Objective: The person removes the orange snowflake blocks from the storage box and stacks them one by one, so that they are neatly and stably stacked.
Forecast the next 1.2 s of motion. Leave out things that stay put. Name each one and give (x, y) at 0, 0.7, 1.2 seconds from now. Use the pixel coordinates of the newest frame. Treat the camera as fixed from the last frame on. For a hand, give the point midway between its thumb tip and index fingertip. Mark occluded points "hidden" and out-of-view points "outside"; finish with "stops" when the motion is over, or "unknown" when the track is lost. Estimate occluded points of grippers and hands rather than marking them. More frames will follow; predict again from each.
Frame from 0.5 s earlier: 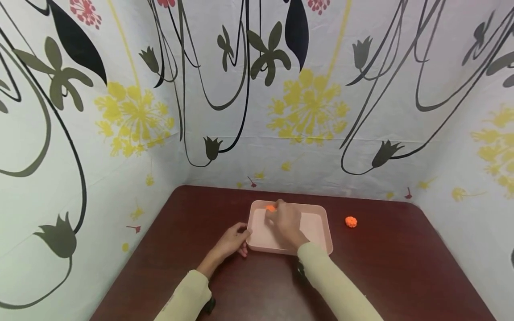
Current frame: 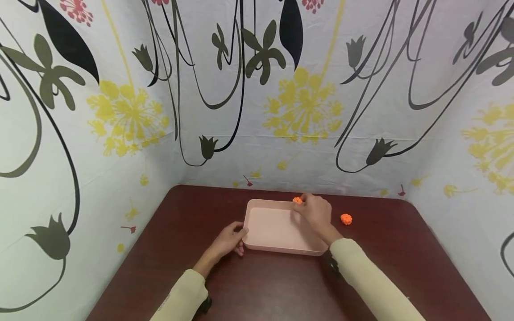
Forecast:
orange snowflake block: (298, 201) (336, 210) (347, 217)
right hand: (302, 204) (342, 211) (353, 218)

